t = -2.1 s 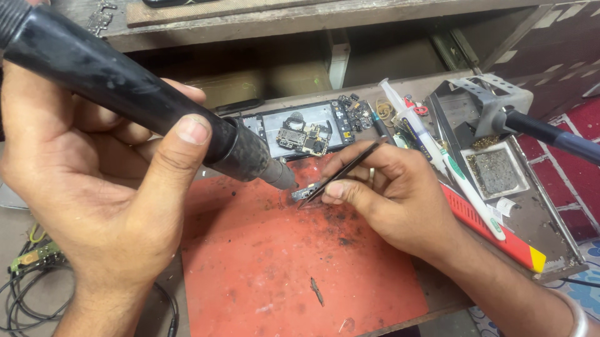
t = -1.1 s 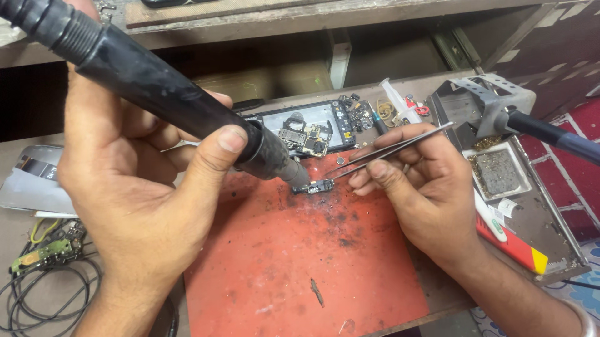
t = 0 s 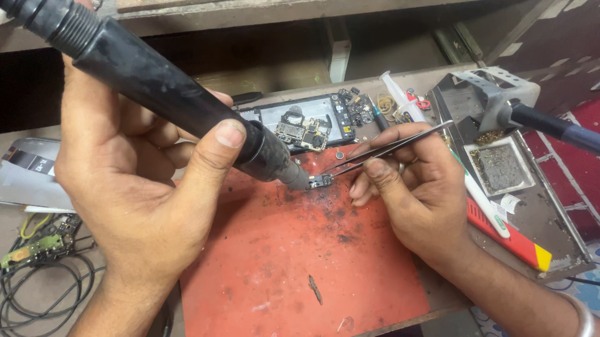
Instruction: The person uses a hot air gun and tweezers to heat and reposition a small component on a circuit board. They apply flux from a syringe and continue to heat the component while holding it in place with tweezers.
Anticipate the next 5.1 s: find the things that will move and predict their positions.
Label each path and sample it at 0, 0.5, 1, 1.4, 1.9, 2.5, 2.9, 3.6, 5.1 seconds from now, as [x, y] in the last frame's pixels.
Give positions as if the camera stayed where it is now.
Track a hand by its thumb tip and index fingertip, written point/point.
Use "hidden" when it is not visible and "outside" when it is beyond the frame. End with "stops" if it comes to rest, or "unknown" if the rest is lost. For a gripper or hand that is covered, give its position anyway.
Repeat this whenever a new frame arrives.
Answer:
black hot air gun: [171, 96] [179, 95] [181, 90] [190, 96] [191, 96] [182, 94] [180, 91] [160, 103] [153, 111]
left hand: [231, 123]/[115, 27] [233, 119]/[112, 22] [237, 117]/[109, 16] [249, 126]/[127, 26] [252, 125]/[130, 24] [238, 120]/[119, 23] [232, 120]/[109, 28] [213, 118]/[109, 50] [207, 124]/[122, 87]

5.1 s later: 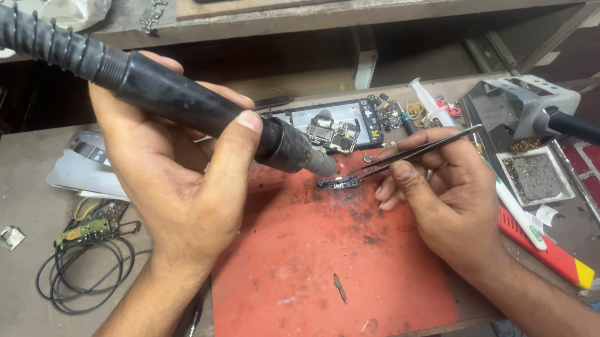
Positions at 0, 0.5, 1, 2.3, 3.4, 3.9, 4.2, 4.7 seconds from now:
black hot air gun: [195, 105] [202, 104] [209, 105] [204, 98] stops
left hand: [241, 119]/[170, 82] [245, 123]/[182, 78] [256, 121]/[190, 75] [258, 111]/[183, 40] [264, 112]/[191, 40] [257, 110]/[187, 42] stops

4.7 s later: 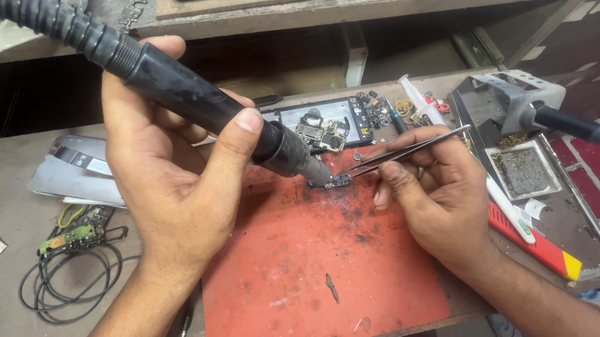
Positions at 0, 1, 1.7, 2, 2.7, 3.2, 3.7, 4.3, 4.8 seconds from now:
black hot air gun: [199, 101] [195, 101] [200, 101] [189, 96] [193, 96] [192, 97] [201, 101] [180, 94] [189, 97]
metal tweezers: [406, 151] [406, 151] [404, 151] [403, 151] [402, 151] [402, 151] [402, 151] [396, 158] [411, 151]
left hand: [248, 112]/[172, 44] [252, 117]/[174, 48] [257, 119]/[175, 39] [243, 109]/[162, 43] [246, 116]/[164, 38] [247, 113]/[158, 33] [255, 122]/[170, 45] [240, 111]/[138, 24] [245, 116]/[152, 33]
right hand: [392, 167]/[395, 146] [387, 166]/[393, 145] [387, 165]/[392, 146] [386, 167]/[390, 147] [385, 168]/[390, 148] [385, 167]/[390, 148] [388, 164]/[392, 144] [382, 170]/[385, 156] [393, 162]/[397, 149]

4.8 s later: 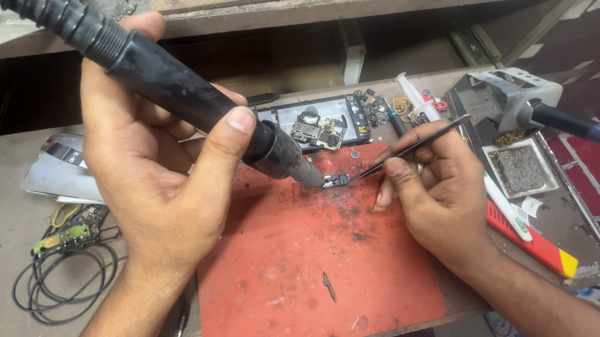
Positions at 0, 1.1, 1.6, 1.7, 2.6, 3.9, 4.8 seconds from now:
metal tweezers: [411, 148] [390, 165] [384, 171] [385, 171] [404, 151] stops
left hand: [241, 112]/[145, 27] [234, 109]/[130, 20] [234, 107]/[128, 15] [233, 108]/[125, 13] [251, 115]/[148, 17] [248, 108]/[146, 10] [238, 110]/[130, 10]
right hand: [392, 160]/[396, 146] [373, 179]/[379, 165] [369, 186]/[373, 172] [369, 185]/[373, 172] [388, 161]/[396, 144] stops

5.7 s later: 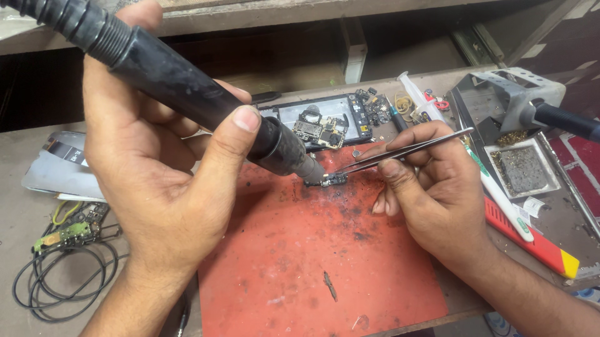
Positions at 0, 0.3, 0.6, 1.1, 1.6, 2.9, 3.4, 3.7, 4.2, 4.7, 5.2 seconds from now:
black hot air gun: [186, 90] [190, 92] [198, 95] [185, 91] [184, 89] [174, 82] [175, 83] [177, 83] [184, 85] stops
left hand: [247, 109]/[144, 14] [249, 110]/[148, 15] [255, 114]/[153, 19] [240, 112]/[142, 20] [243, 106]/[144, 13] [235, 105]/[126, 8] [233, 106]/[124, 8] [235, 106]/[125, 6] [242, 106]/[145, 10] stops
right hand: [389, 161]/[394, 146] [389, 160]/[397, 145] [389, 160]/[396, 146] [388, 161]/[395, 147] [388, 161]/[396, 146] [380, 172]/[387, 152] stops

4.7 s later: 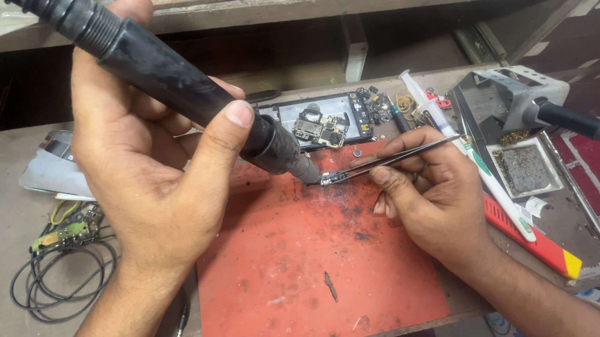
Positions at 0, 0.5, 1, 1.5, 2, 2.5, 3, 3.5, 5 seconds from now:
black hot air gun: [178, 85] [178, 86] [179, 86] [180, 86] [184, 88] [181, 88] [181, 86] [190, 90] [185, 86]
left hand: [237, 106]/[136, 14] [237, 104]/[138, 13] [239, 105]/[139, 13] [240, 105]/[133, 7] [243, 109]/[136, 11] [243, 109]/[136, 11] [243, 110]/[132, 10] [247, 113]/[145, 17] [245, 107]/[133, 7]

